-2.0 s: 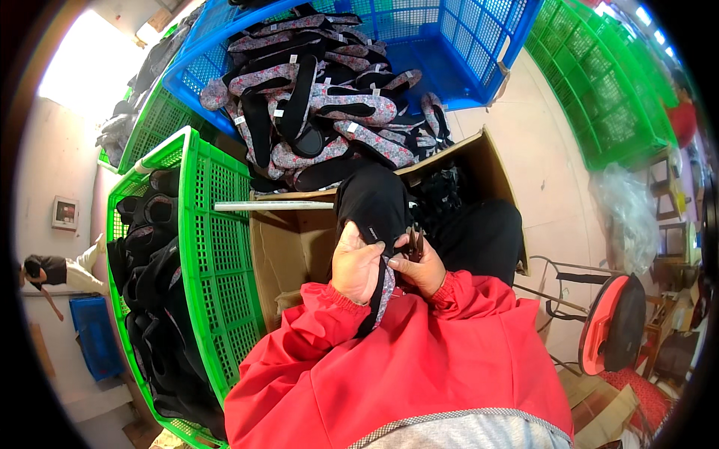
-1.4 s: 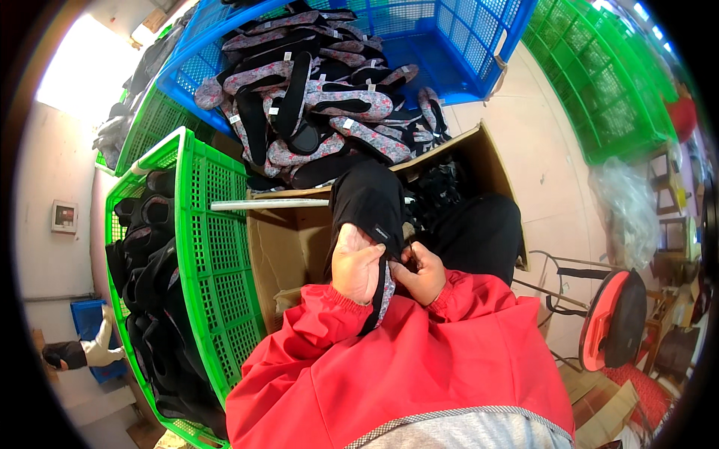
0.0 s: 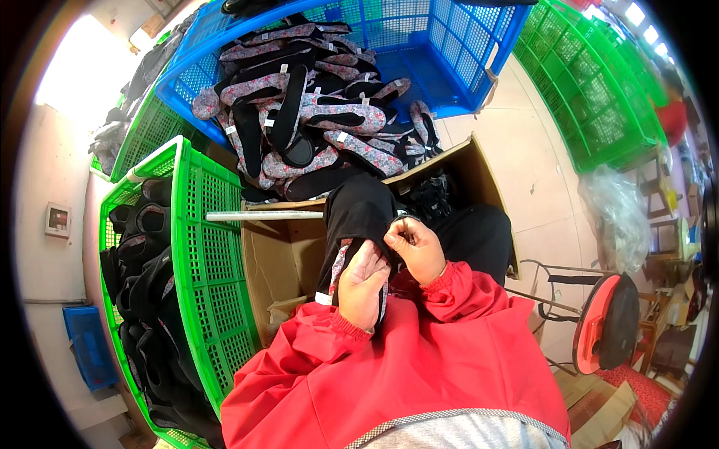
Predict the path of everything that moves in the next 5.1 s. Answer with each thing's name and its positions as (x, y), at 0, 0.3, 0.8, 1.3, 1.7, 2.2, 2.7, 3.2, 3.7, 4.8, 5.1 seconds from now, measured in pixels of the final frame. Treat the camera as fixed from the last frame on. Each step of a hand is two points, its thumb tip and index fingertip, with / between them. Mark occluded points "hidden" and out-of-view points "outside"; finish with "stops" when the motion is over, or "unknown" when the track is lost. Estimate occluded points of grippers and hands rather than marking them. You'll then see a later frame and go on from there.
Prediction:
small dark scissors: (404, 228) (410, 227) (404, 228) (396, 241) (390, 240) (392, 240) (393, 246) (403, 271) (408, 254) (416, 246) (416, 244)
left hand: (386, 271)/(371, 238) (380, 268)/(369, 240) (378, 244)/(378, 235) (371, 226)/(366, 224) (376, 224)/(372, 221) (377, 222)/(373, 218) (373, 192)/(368, 190) (417, 177)/(414, 171) (369, 195)/(372, 186) (377, 239)/(380, 221) (375, 238)/(380, 219)
right hand: (386, 238)/(392, 238) (391, 235)/(394, 235) (387, 237)/(388, 237) (395, 248)/(397, 236) (392, 247)/(394, 240) (390, 244)/(394, 241) (397, 248)/(393, 244) (409, 277)/(403, 265) (413, 254)/(408, 247) (412, 241)/(407, 238) (412, 241)/(407, 238)

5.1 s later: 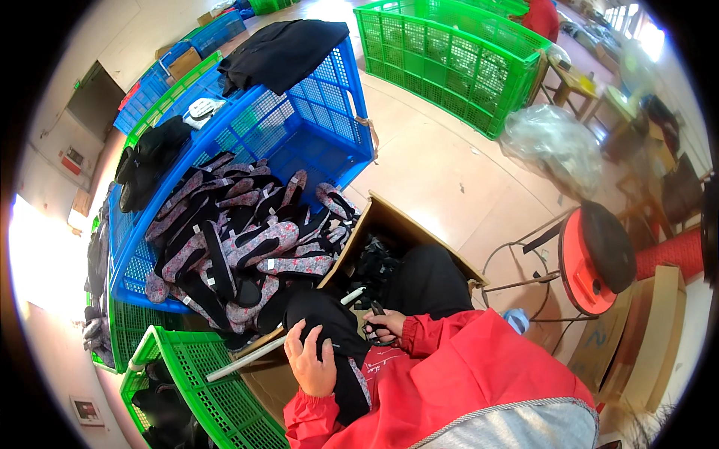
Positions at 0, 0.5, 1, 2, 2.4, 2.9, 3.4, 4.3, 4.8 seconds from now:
left hand: (327, 344)/(320, 330) (325, 344)/(318, 331) (325, 344)/(318, 331) (322, 349)/(305, 328) stops

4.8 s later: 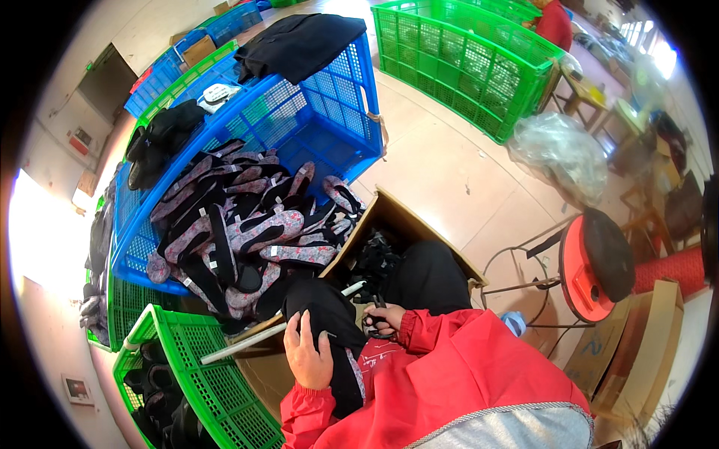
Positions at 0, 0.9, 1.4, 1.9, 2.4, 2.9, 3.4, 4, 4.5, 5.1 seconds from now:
black fabric shoe with floral lining: (338, 357) (329, 354) (332, 358) (323, 363) (323, 355) (316, 333) (284, 345) (301, 351) (339, 361) (346, 361)
small dark scissors: (377, 311) (365, 323) (359, 341) (348, 356) (350, 346) (352, 303) (347, 308) (362, 322) (374, 324) (383, 329)
left hand: (322, 335)/(305, 313) (301, 344)/(292, 333) (307, 346)/(297, 348) (287, 358)/(283, 359) (283, 359)/(277, 359) (289, 332)/(285, 325) (258, 345)/(255, 341) (284, 356)/(285, 352) (348, 342)/(346, 328) (346, 322)/(345, 319)
right hand: (371, 309)/(366, 311) (358, 335)/(353, 328) (353, 360)/(351, 349) (341, 378)/(346, 361) (340, 361)/(345, 349) (336, 322)/(339, 311) (338, 324)/(332, 315) (346, 338)/(339, 325) (361, 339)/(361, 332) (372, 344)/(371, 338)

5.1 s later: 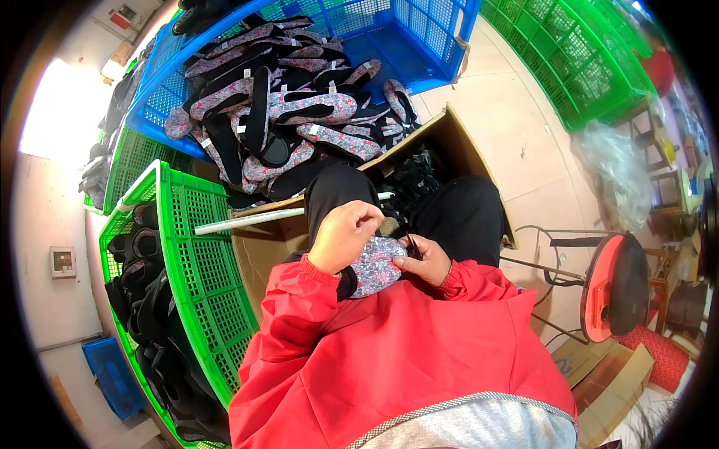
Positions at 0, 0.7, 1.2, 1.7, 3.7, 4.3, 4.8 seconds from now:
small dark scissors: (412, 248) (411, 248) (401, 244) (392, 244) (388, 243) (393, 244) (406, 245)
right hand: (395, 260)/(395, 253) (396, 264)/(395, 253) (409, 241)/(396, 243) (401, 245)/(389, 246) (398, 243)/(385, 245) (397, 250)/(386, 244) (394, 263)/(383, 249)

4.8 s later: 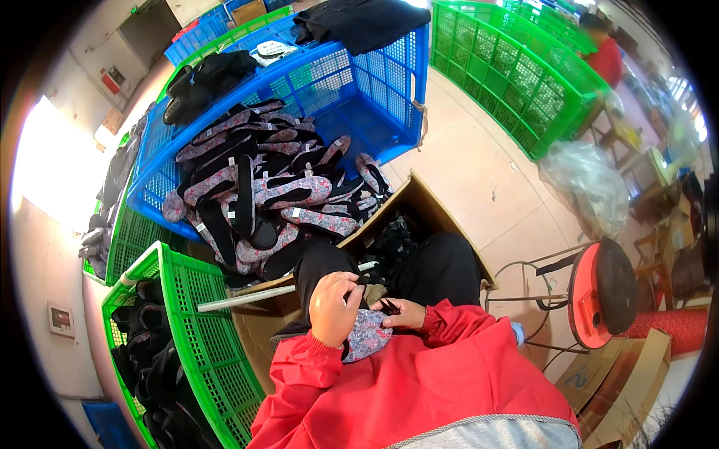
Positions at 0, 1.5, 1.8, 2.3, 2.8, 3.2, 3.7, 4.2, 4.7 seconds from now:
black fabric shoe with floral lining: (357, 336) (395, 263) (378, 293) (352, 313) (343, 310) (335, 298) (337, 292) (339, 288) (339, 286)
small dark scissors: (389, 306) hidden hidden hidden hidden (335, 273) (343, 261) (350, 256) (352, 254)
left hand: (356, 291)/(356, 285) (381, 272)/(386, 267) (358, 286)/(372, 286) (339, 309)/(342, 306) (328, 308)/(325, 311) (318, 289)/(313, 297) (334, 309)/(328, 305) (342, 309)/(332, 304) (336, 304)/(329, 301)
right hand: (380, 324)/(370, 313) (417, 279)/(422, 264) (386, 305)/(389, 292) (355, 330)/(362, 318) (347, 313)/(352, 301) (329, 287)/(331, 278) (329, 275)/(332, 272) (334, 272)/(335, 270) (337, 269)/(337, 266)

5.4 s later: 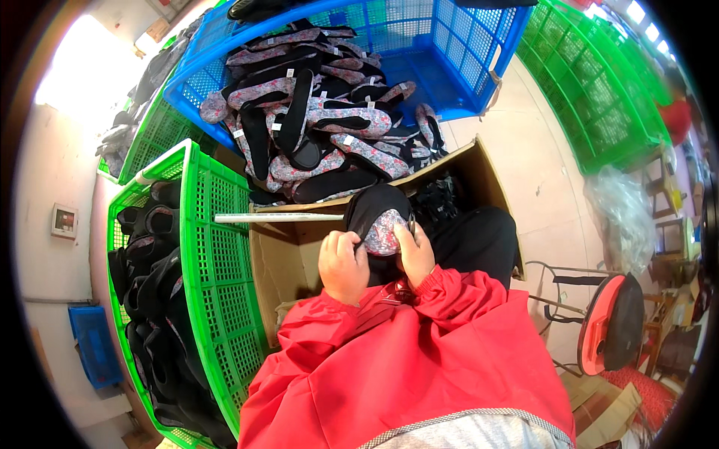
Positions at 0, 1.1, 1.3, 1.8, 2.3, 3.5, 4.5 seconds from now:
black fabric shoe with floral lining: (380, 230) (381, 227) (382, 226) (378, 226) (373, 220) (364, 226) (388, 241)
small dark scissors: (411, 227) (441, 224) (416, 220) hidden hidden (423, 231) hidden
left hand: (361, 247)/(357, 241) (370, 238)/(366, 216) (370, 240)/(366, 218) (366, 224)/(362, 207) (353, 196)/(351, 195) (351, 210)/(353, 200) (408, 249)/(419, 242)
right hand: (397, 226)/(394, 229) (423, 224)/(418, 216) (398, 226)/(405, 210) (401, 236)/(395, 219) (396, 233)/(388, 218) (411, 227)/(402, 220) (445, 221)/(432, 214)

